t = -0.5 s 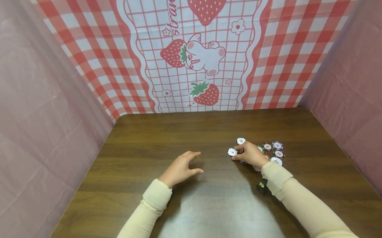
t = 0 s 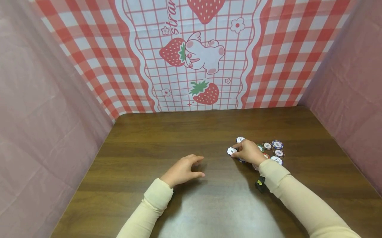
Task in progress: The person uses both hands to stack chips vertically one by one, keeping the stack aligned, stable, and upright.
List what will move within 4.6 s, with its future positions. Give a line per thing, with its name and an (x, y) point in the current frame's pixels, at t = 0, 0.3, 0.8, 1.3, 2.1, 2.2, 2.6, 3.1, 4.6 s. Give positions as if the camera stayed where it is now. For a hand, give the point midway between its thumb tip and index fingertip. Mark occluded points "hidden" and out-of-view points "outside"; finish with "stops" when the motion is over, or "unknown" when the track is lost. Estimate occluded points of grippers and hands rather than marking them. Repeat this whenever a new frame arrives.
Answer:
white poker chip marked 5: (232, 151) (231, 151) (229, 153) (224, 157) (215, 167) (214, 168) (211, 171) (209, 172) (208, 173)
left hand: (208, 166) (208, 166) (209, 168) (210, 171) stops
right hand: (235, 152) (234, 152) (232, 155) (228, 158) (218, 167) (217, 169) (214, 172) (212, 174) (219, 162)

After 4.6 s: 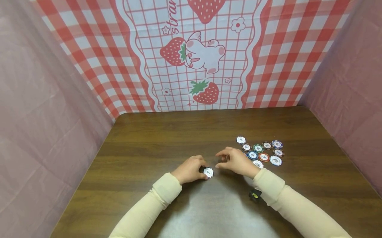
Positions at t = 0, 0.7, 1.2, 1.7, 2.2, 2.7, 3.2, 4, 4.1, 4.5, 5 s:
blue-rimmed poker chip: (242, 157) (242, 157) (242, 157) (242, 157) (242, 157) (242, 157) (242, 157) (239, 156) (237, 156) (228, 156) (217, 161)
right hand: (219, 161) (238, 149) (247, 150) (246, 153) (244, 155) (245, 156) (245, 157) (243, 156) (241, 156) (232, 157) (221, 162)

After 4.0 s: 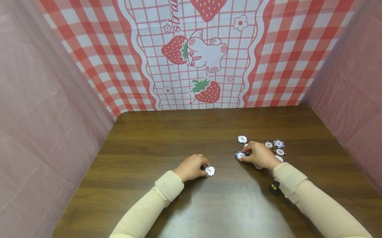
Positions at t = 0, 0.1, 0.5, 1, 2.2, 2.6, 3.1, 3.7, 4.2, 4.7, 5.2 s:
blue-rimmed poker chip: (241, 155) (239, 155) (230, 155) (219, 160) (211, 169) stops
right hand: (244, 156) (242, 155) (233, 157) (222, 161) (214, 170) (213, 170) (213, 171) (212, 171) (212, 171) (216, 166) (229, 157)

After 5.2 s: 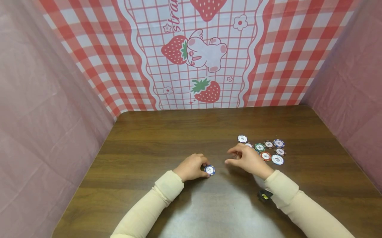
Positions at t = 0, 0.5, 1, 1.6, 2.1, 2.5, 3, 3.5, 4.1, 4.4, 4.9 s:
white poker chip marked 500: (259, 164) (259, 164) (259, 164) (259, 164) (259, 163) (259, 163) (259, 163) (258, 163) (257, 161) (252, 157) (236, 153)
right hand: (229, 157) (249, 152) (263, 155) (263, 160) (261, 162) (261, 163) (261, 165) (262, 165) (260, 162) (256, 158) (240, 155)

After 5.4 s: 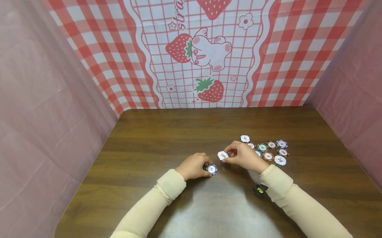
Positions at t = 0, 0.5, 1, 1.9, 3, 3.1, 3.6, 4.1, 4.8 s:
white poker chip marked 500: (223, 155) (216, 161) (213, 165) (212, 167) stops
right hand: (227, 157) (220, 162) (218, 165) (216, 169) (216, 170) (216, 170) (217, 161) (223, 148) (239, 134)

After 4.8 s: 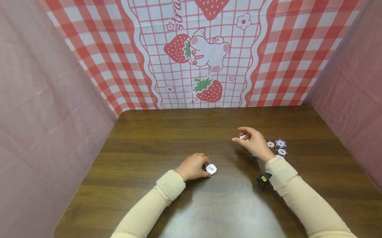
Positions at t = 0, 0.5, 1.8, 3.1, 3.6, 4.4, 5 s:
white poker chip with dark edge marks: (244, 138) (244, 138) (244, 138) (243, 138) (241, 136) (235, 139) (226, 146)
right hand: (238, 134) (246, 131) (247, 138) (247, 140) (245, 137) (239, 140) (231, 147)

